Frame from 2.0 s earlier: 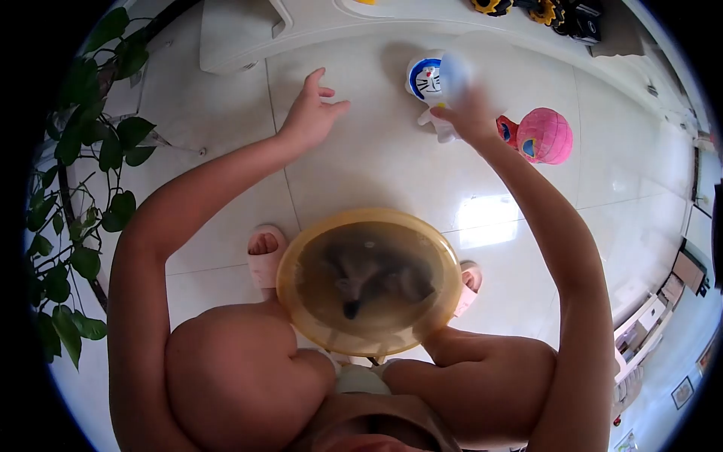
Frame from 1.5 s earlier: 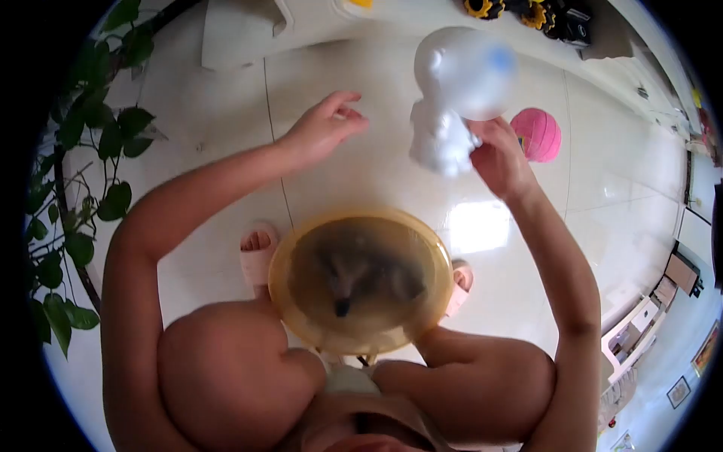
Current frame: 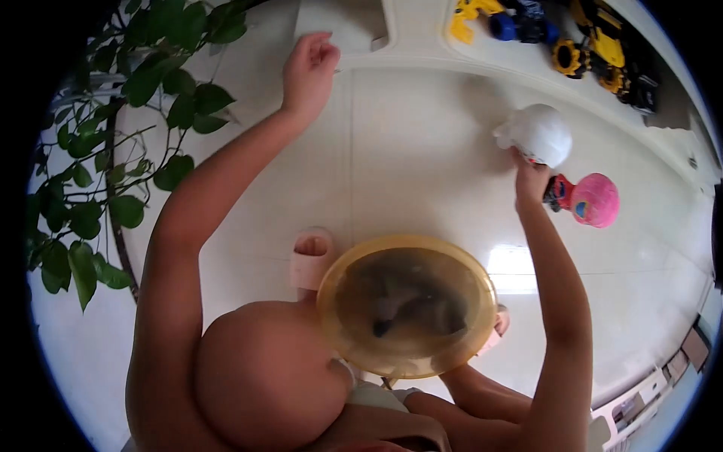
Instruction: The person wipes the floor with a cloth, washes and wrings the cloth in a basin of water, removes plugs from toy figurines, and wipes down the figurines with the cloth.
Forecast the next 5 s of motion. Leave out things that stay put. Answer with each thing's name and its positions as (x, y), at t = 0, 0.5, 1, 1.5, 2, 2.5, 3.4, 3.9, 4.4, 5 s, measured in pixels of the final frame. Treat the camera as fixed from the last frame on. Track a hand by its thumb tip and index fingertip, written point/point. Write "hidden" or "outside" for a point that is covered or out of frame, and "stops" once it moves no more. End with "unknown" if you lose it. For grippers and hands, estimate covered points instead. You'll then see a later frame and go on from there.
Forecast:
astronaut-on-rocket figurine: hidden hidden hidden (305, 26) outside hidden hidden hidden hidden hidden

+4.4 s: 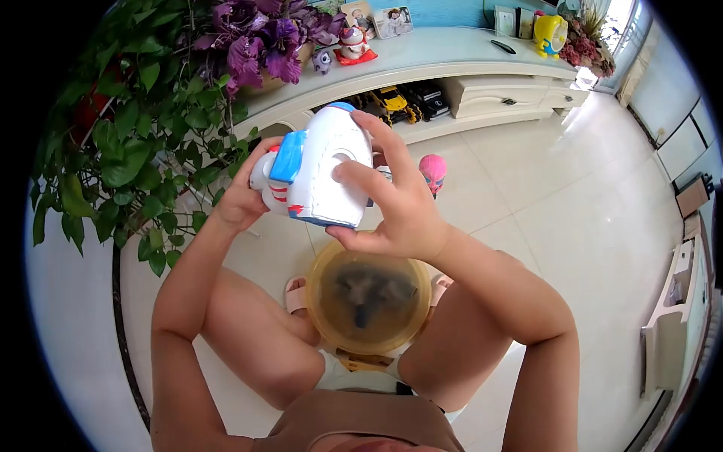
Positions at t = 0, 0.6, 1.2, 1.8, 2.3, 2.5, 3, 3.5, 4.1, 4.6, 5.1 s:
astronaut-on-rocket figurine: (316, 167) (327, 165) (340, 164) (341, 175) (326, 167) (324, 162) (321, 163) (322, 160) (336, 190) (363, 192) (367, 195)
left hand: (262, 211)/(289, 139) (281, 193)/(293, 147) (298, 176)/(308, 159) (318, 209)/(310, 123) (294, 160)/(289, 131) (280, 147)/(286, 133) (285, 143)/(309, 143) (281, 141)/(292, 142) (339, 181)/(314, 171) (373, 183)/(347, 175) (376, 185)/(351, 177)
right hand: (336, 226)/(339, 169) (342, 203)/(365, 138) (348, 158)/(369, 135) (363, 145)/(348, 174) (376, 130)/(347, 166) (371, 132)/(342, 156) (336, 173)/(357, 169) (361, 175)/(373, 155) (425, 221)/(426, 191) (483, 261)/(479, 230) (468, 260)/(463, 228)

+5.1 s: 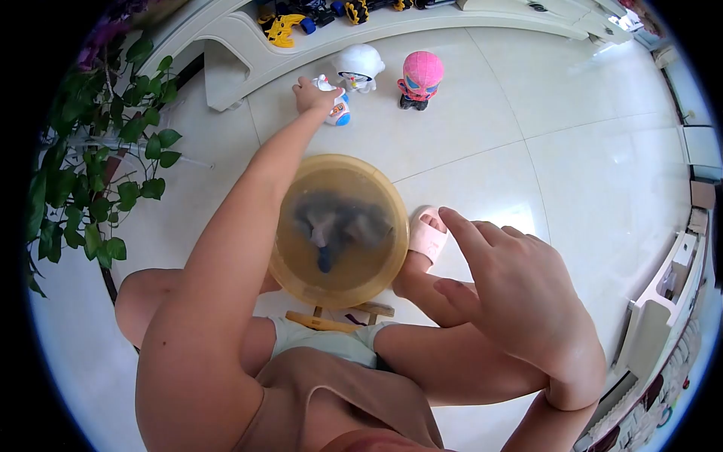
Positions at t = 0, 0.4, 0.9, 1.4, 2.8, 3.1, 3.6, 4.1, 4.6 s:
blue and gray patchwork cloth: (340, 225) (340, 225) (340, 225) (343, 227) (343, 236) (346, 236) (343, 240) (336, 238) (327, 238)
left hand: (341, 92)/(307, 84) (334, 99)/(296, 91) (290, 192)/(269, 162) (302, 258)/(306, 241) (319, 221)/(315, 216) (321, 216)/(306, 206) (332, 227)/(324, 220) (304, 217)/(298, 212) (329, 233)/(333, 215)
right hand: (454, 284)/(458, 219) (444, 286)/(454, 222) (365, 249)/(370, 200) (345, 264)/(345, 241) (351, 237)/(359, 224) (345, 216)/(355, 221) (341, 208)/(335, 215) (341, 211)/(350, 211) (329, 242)/(329, 248)

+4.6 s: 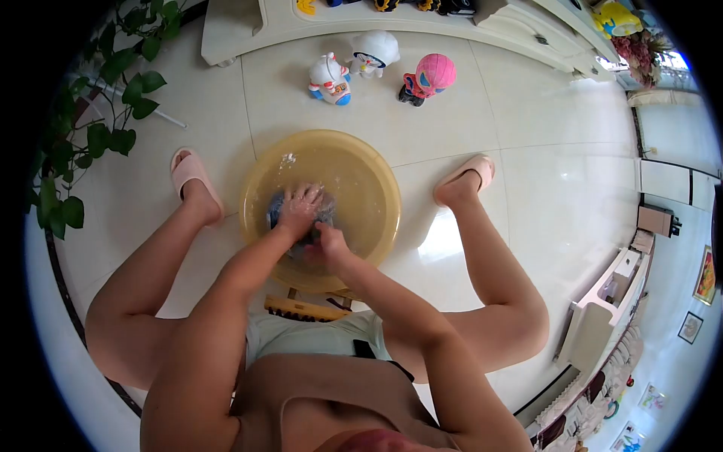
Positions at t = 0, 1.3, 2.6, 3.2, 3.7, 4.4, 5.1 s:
blue and gray patchwork cloth: (303, 218) (320, 207) (329, 239) (357, 233) (328, 245) hidden hidden
left hand: (312, 213)/(319, 194) (316, 227)/(312, 197) (328, 214)/(334, 219) (338, 228)/(353, 230) (333, 243)/(328, 245) (314, 245)/(304, 238) (304, 250)/(297, 246)
right hand: (316, 221)/(312, 229) (319, 214)/(347, 214) (316, 214)/(313, 211) (331, 196)/(321, 201) (300, 213)/(306, 208) (315, 212)/(314, 210) (313, 205)/(306, 209)

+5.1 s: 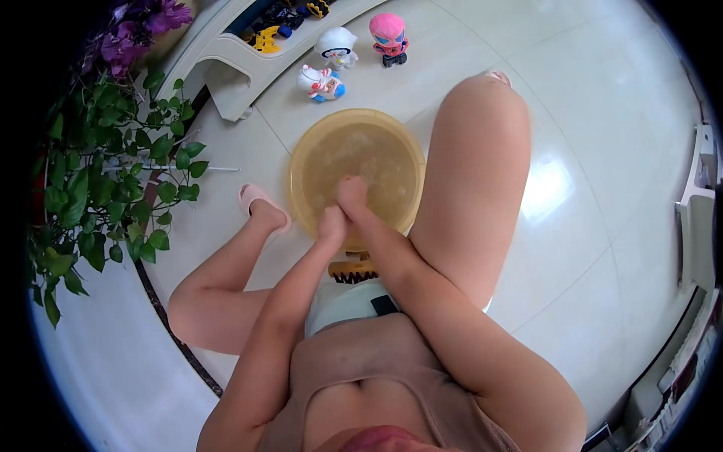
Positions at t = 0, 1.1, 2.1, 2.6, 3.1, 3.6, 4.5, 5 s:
blue and gray patchwork cloth: hidden (338, 177) (306, 198) (260, 172) (254, 155) (272, 94) (326, 143) (359, 119)
left hand: (351, 216)/(346, 216) (325, 166)/(334, 169) (269, 190)/(265, 189) (226, 134)/(231, 134) (242, 144)/(236, 130) (284, 196)/(290, 154) (274, 58)/(274, 62) (315, 74)/(299, 73)
right hand: (344, 176)/(343, 183) (342, 154)/(334, 158) (300, 207)/(317, 181) (287, 149)/(268, 129) (301, 99)/(287, 82) (290, 61)/(317, 44) (295, 146)/(306, 133) (317, 129)/(326, 120)

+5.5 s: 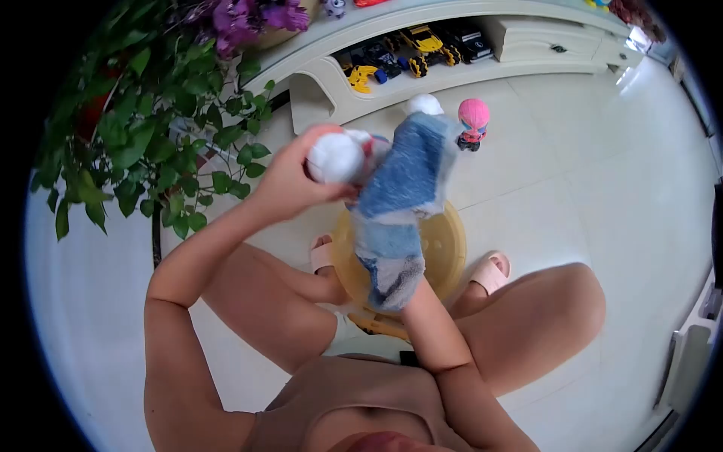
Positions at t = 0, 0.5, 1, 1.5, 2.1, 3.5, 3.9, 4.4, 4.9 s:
astronaut-on-rocket figurine: (350, 158) (340, 236) (324, 230) (336, 224) (322, 220) (388, 137) (391, 137) (389, 129) (389, 129)
blue and gray patchwork cloth: (401, 203) (399, 255) (378, 245) (414, 221) (414, 211) (461, 200) (459, 196) (459, 192) (461, 190)
left hand: (348, 185)/(343, 133) (338, 275)/(338, 207) (328, 267)/(321, 217) (329, 267)/(317, 235) (329, 266)/(301, 196) (392, 137)/(368, 126) (394, 136)/(370, 126) (432, 110)/(391, 96) (437, 108)/(405, 104)
right hand: (350, 198)/(361, 186) (360, 213)/(372, 185) (333, 214)/(341, 180) (369, 200)/(369, 189) (385, 193)/(387, 183) (433, 195)/(438, 191) (431, 197)/(438, 189) (437, 186)/(446, 176) (439, 188)/(450, 174)

